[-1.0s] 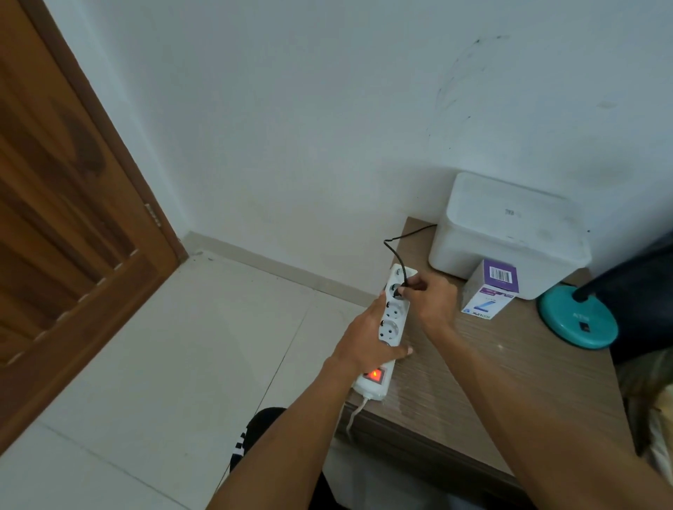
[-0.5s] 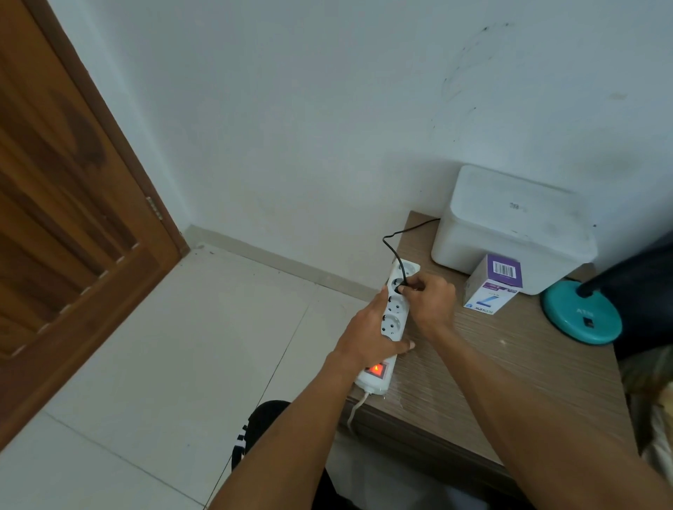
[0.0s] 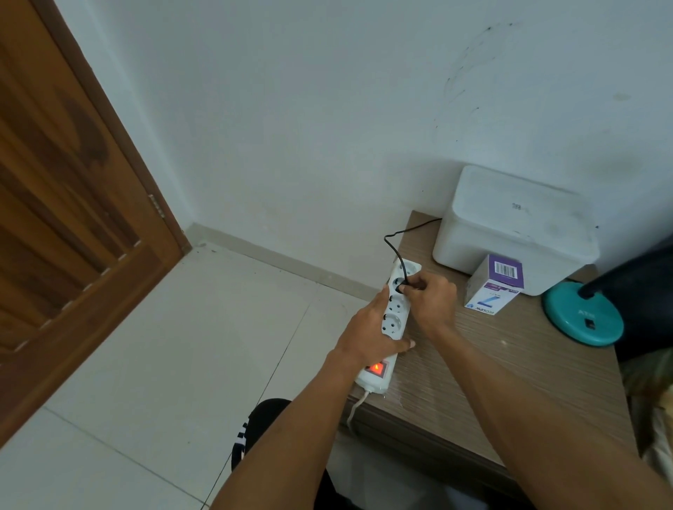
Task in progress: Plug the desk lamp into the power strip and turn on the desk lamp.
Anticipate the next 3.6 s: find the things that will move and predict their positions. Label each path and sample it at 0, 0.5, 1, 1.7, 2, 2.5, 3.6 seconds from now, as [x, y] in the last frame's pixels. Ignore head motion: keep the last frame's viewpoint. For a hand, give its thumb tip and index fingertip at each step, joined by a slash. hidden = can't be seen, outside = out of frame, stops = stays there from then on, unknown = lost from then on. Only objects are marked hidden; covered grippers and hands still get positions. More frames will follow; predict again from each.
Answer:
left hand: [415, 344]/[393, 290] [409, 339]/[404, 289] [554, 381]/[550, 342] [571, 340]/[563, 312] stops
right hand: [403, 287]/[406, 281] [435, 311]/[438, 301] [586, 383]/[588, 372] [588, 343]/[592, 324] [589, 342]/[591, 327] [588, 340]/[593, 324] [589, 340]/[596, 324]

